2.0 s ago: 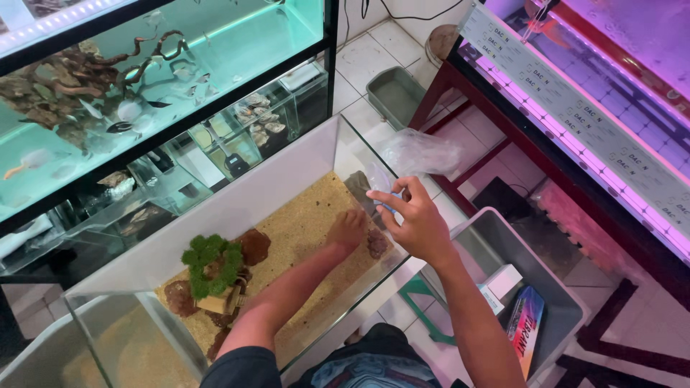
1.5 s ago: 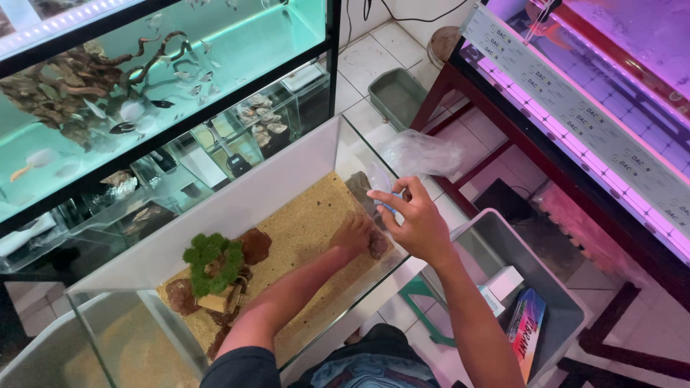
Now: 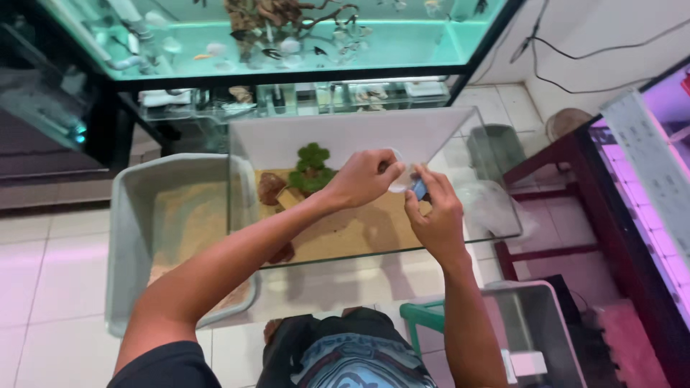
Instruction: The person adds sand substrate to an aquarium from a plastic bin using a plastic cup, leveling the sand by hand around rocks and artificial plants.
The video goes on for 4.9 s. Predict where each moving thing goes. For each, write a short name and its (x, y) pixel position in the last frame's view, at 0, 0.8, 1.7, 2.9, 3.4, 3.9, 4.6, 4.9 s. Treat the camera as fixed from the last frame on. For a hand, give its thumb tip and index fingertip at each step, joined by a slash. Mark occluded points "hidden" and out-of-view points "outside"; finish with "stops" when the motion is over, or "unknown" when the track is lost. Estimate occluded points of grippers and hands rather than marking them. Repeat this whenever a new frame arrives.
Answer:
clear plastic cup with blue cap: (404, 178) (130, 249) (151, 289) (162, 285) (145, 275) (126, 260) (321, 193) (399, 194)
left hand: (403, 167)/(393, 176) (111, 259)/(115, 253) (109, 299)/(116, 283) (76, 287)/(114, 259) (70, 278)/(109, 247) (75, 246)/(106, 228) (302, 153)/(328, 157) (389, 154)/(398, 158)
right hand: (411, 192)/(417, 165) (159, 257)/(147, 233) (178, 295)/(169, 276) (184, 283)/(171, 271) (169, 278)/(151, 264) (162, 265)/(145, 244) (329, 228)/(334, 210) (413, 219)/(414, 210)

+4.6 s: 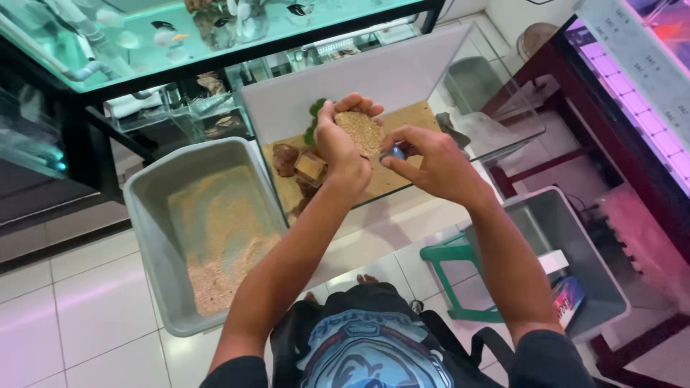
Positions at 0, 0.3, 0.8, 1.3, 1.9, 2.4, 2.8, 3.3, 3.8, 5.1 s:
clear plastic cup with blue cap: (362, 135) (429, 120) (434, 145) (421, 153) (407, 124) (409, 128) (422, 136) (424, 135) (415, 142) (379, 178)
left hand: (329, 103)/(357, 99) (411, 83)/(417, 87) (405, 109)/(402, 111) (391, 103)/(387, 106) (390, 98)/(382, 105) (393, 101)/(386, 106) (392, 101)/(386, 108) (394, 101)/(385, 110) (391, 101)/(382, 109) (345, 134)/(340, 140)
right hand: (384, 162)/(385, 144) (448, 140)/(447, 131) (457, 150)/(453, 146) (444, 154)/(439, 153) (424, 130)/(421, 124) (425, 132)/(422, 129) (442, 135)/(438, 133) (446, 138)/(440, 136) (441, 144)/(437, 144) (403, 172)/(397, 171)

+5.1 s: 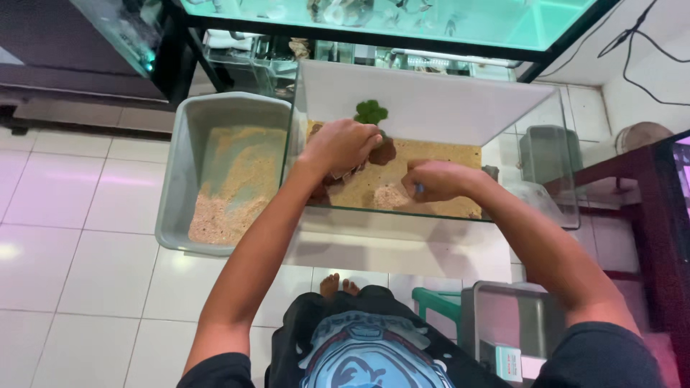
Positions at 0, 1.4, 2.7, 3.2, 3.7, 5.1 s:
clear plastic cup with blue cap: (395, 195) (414, 184) (406, 168) (337, 149) (170, 168) (210, 210)
left hand: (377, 138)/(371, 143) (357, 152)/(352, 154) (355, 150)/(348, 152) (314, 122)/(332, 119) (131, 153)/(149, 143) (226, 240)/(218, 242)
right hand: (419, 200)/(415, 196) (436, 195)/(435, 193) (425, 180)/(403, 174) (355, 167)/(360, 126) (190, 192)/(183, 152) (219, 221)/(209, 202)

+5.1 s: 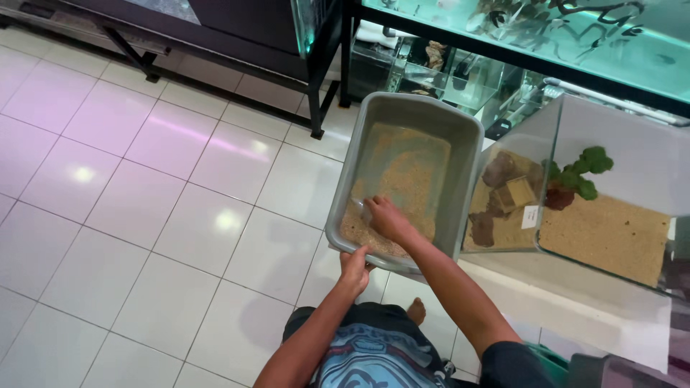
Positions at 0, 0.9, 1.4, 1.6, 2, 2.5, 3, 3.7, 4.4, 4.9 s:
clear plastic cup with blue cap: (364, 210) (388, 238) (390, 240) (390, 233) (401, 235) (412, 237) (399, 240) (395, 205) (422, 186) (429, 188)
left hand: (374, 244)/(355, 240) (373, 243)/(357, 239) (375, 226)/(353, 230) (375, 228)/(347, 229) (376, 228)/(347, 230) (375, 232)/(349, 234) (364, 229)/(322, 216) (363, 181)/(390, 174) (411, 148)/(426, 144) (438, 159)/(441, 153)
right hand: (372, 223)/(365, 202) (401, 244)/(393, 239) (415, 233)/(394, 231) (414, 224)/(392, 220) (413, 199)/(406, 202) (432, 241)/(421, 232) (416, 238)/(404, 229) (414, 225)/(410, 202) (441, 208)/(441, 182) (447, 206)/(446, 182)

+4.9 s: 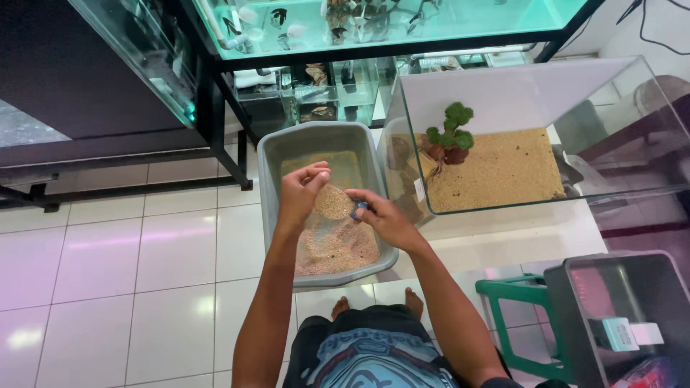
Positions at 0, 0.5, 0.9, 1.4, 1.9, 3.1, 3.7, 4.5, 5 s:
clear plastic cup with blue cap: (335, 203) (340, 208) (338, 208) (394, 173) (547, 129) (485, 210) hidden hidden hidden
left hand: (327, 175)/(329, 169) (304, 200)/(308, 175) (288, 184)/(308, 166) (356, 140)/(386, 135) (526, 103)/(537, 111) (516, 203)/(508, 204) (554, 203)/(540, 205) (547, 202)/(533, 202) (548, 188)/(532, 190)
right hand: (357, 211)/(347, 190) (363, 218)/(354, 196) (367, 220)/(357, 198) (420, 196)/(422, 163) (567, 153)/(579, 141) (637, 138)/(633, 127) (639, 138)/(632, 132) stops

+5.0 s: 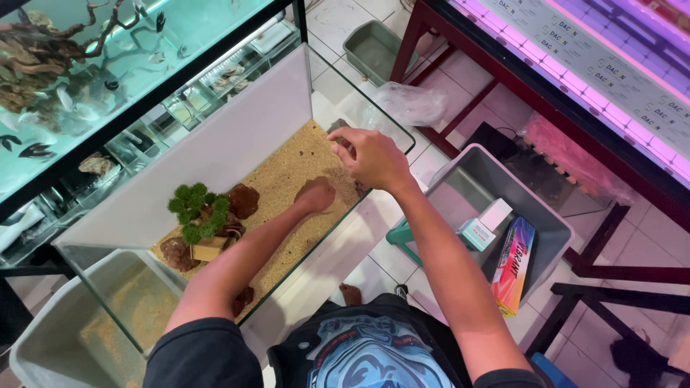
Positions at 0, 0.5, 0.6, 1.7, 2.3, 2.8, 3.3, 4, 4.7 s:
left hand: (335, 189)/(329, 191) (338, 192)/(331, 192) (339, 185)/(332, 186) (351, 191)/(342, 186) (348, 172)/(342, 157) (349, 165)/(345, 162) (334, 168)/(330, 168) (321, 147)/(321, 144) (304, 114)/(309, 111)
right hand: (336, 148)/(331, 139) (335, 149)/(330, 140) (336, 151)/(330, 142) (335, 151)/(329, 141) (335, 154)/(328, 144) (335, 152)/(328, 142) (333, 152)/(327, 142) (334, 152)/(326, 143) (332, 150)/(329, 122)

